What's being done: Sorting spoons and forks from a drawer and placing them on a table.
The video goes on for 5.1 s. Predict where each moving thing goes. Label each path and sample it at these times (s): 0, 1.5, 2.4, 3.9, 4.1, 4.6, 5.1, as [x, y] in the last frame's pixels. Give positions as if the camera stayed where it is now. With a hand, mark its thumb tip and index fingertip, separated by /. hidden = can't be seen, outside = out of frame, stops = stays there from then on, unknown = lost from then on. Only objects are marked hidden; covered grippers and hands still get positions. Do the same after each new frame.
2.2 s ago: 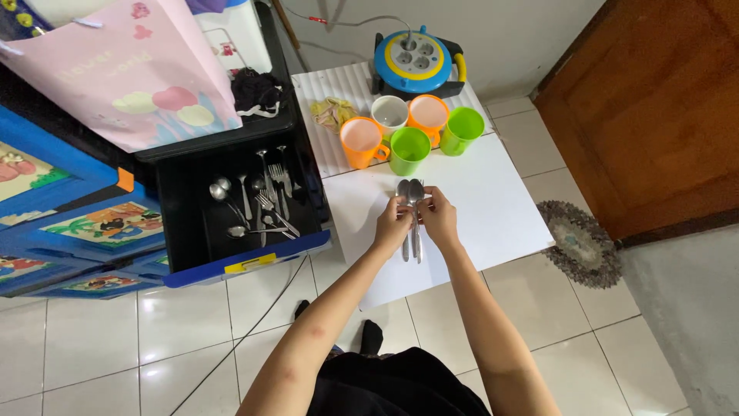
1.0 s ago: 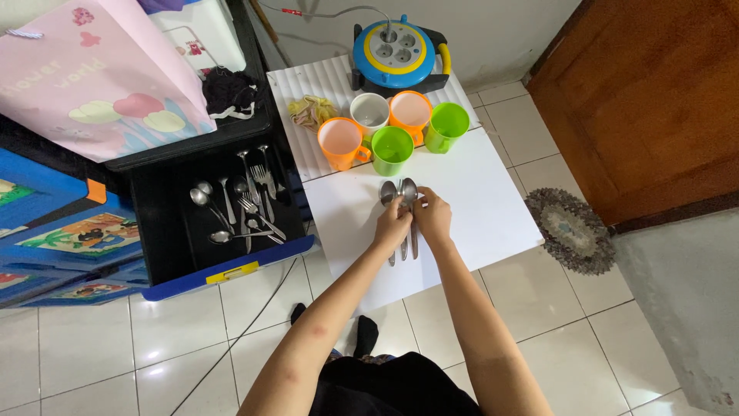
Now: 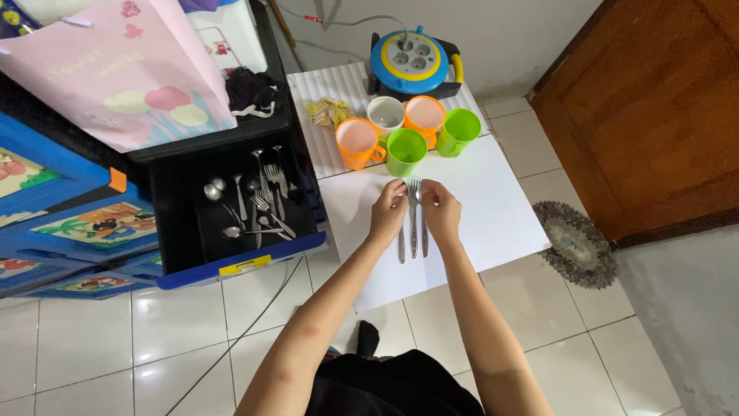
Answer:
left hand: [405, 201]/[402, 181] [315, 177]/[309, 153] [240, 174]/[233, 156] [226, 200]/[223, 190] [226, 204]/[224, 194] [240, 213]/[239, 206] [254, 218]/[255, 214]
right hand: [426, 194]/[423, 183] [334, 162]/[329, 147] [258, 158]/[249, 148] [247, 185]/[243, 182] [250, 190]/[246, 188] [263, 199]/[260, 197] [269, 204]/[267, 203]

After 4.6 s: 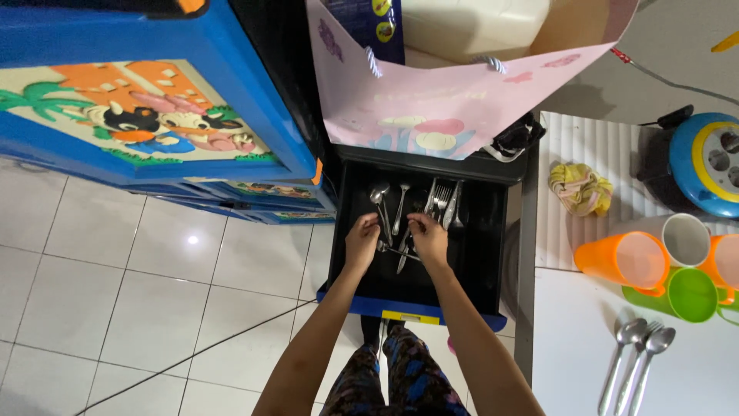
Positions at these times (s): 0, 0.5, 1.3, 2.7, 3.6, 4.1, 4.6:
metal spoon: [401, 207] [401, 207] [401, 207] [406, 223] [422, 230] [429, 240] [448, 259]
left hand: [378, 227]/[377, 215] [378, 225]/[378, 218] [391, 227]/[391, 222] [400, 230]/[406, 224] [415, 239]/[417, 235] [421, 252]/[426, 247] [438, 269]/[442, 261]
right hand: [412, 224]/[408, 219] [405, 222]/[401, 217] [402, 223]/[401, 219] [411, 234]/[407, 228] [423, 249]/[420, 241] [429, 266]/[428, 256] [449, 288]/[445, 277]

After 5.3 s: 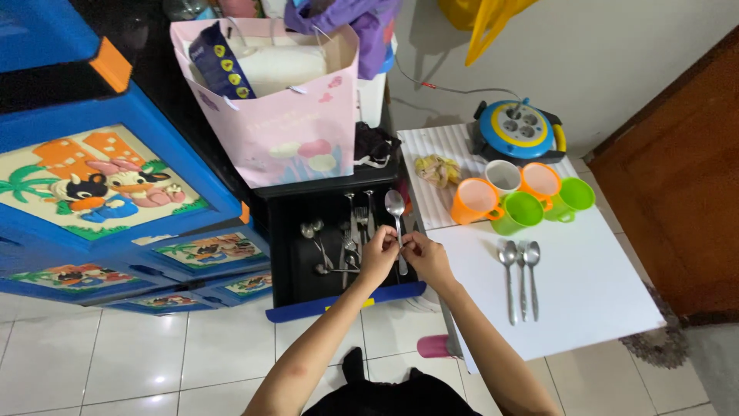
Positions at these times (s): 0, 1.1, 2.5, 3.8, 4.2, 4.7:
metal spoon: [398, 231] [463, 248] [472, 261] [490, 263] stops
left hand: [397, 246]/[397, 239] [460, 263]/[460, 255] [473, 276]/[471, 259] [439, 241]/[436, 220] [411, 235]/[409, 215] [372, 232]/[367, 215]
right hand: [407, 252]/[403, 245] [473, 273]/[467, 264] [482, 271]/[476, 264] [460, 234]/[456, 224] [438, 223]/[434, 213] [403, 218]/[396, 210]

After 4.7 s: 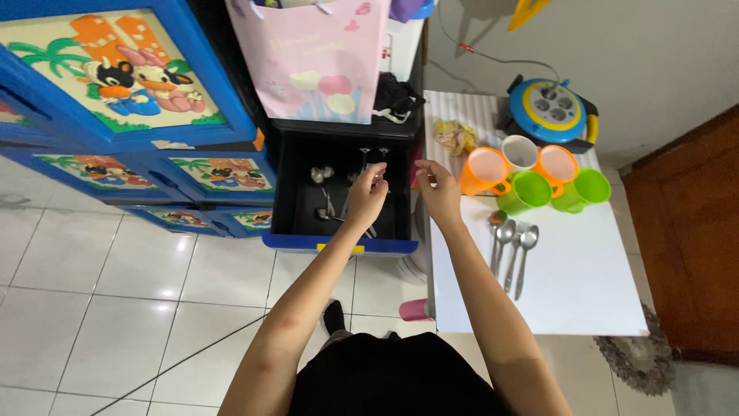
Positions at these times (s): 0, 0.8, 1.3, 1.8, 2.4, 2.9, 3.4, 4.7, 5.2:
metal spoon: [329, 190] [329, 190] [329, 190] [329, 190] [329, 190] [329, 190] [329, 190] [336, 185] [335, 170]
left hand: [385, 182]/[384, 165] [339, 173]/[340, 161] [324, 177]/[323, 170] [318, 182]/[316, 178] [320, 192]/[319, 191] [329, 210]/[328, 210] [337, 214]/[339, 212] [344, 219]/[346, 216] [345, 203]/[346, 201]
right hand: [420, 174]/[415, 165] [375, 163]/[370, 159] [360, 167]/[356, 165] [350, 174]/[347, 172] [341, 186]/[340, 186] [339, 197]/[341, 196] [351, 207]/[350, 210] [346, 210]/[341, 204] [350, 204]/[342, 198]

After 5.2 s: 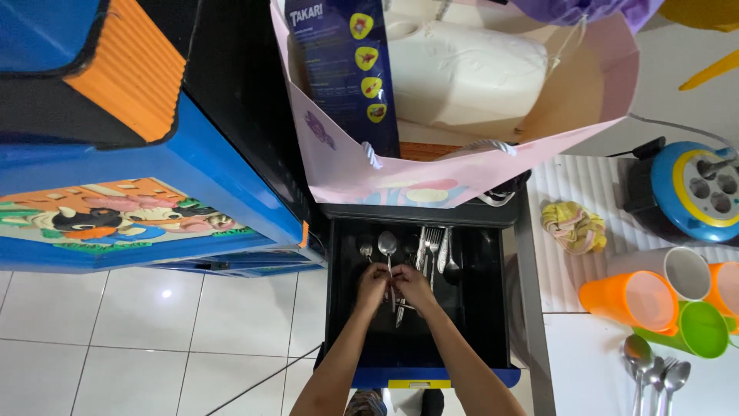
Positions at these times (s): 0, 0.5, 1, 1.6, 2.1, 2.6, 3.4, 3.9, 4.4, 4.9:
metal spoon: [390, 270] [405, 282] [425, 302] [456, 347] [508, 388] outside outside outside outside outside
left hand: [389, 275]/[390, 270] [404, 282]/[401, 278] [416, 297]/[418, 289] [440, 321]/[440, 313] [476, 341]/[476, 333] [520, 365]/[518, 357] outside/[605, 405] outside outside/[633, 412] outside/[625, 407]
right hand: [399, 286]/[388, 275] [411, 296]/[400, 284] [424, 311]/[417, 299] [448, 340]/[439, 325] [487, 365]/[478, 350] [530, 392]/[525, 380] outside outside outside outside/[618, 405]

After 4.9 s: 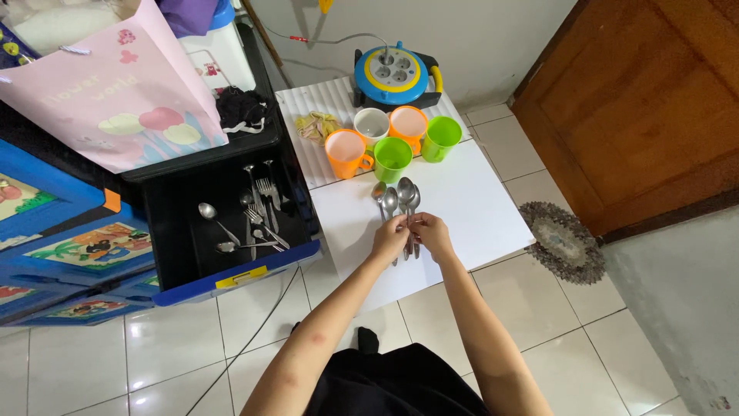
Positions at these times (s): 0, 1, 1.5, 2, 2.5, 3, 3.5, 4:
left hand: [407, 231]/[408, 219] [410, 231]/[410, 217] [400, 220]/[399, 203] [370, 204]/[370, 186] [324, 198]/[321, 178] [279, 195]/[276, 177] [243, 201]/[241, 187] [224, 211]/[220, 198]
right hand: [412, 227]/[408, 222] [416, 222]/[413, 214] [410, 211]/[405, 201] [391, 195]/[384, 187] [351, 186]/[345, 175] [308, 185]/[300, 172] [273, 185]/[265, 180] [256, 195]/[248, 191]

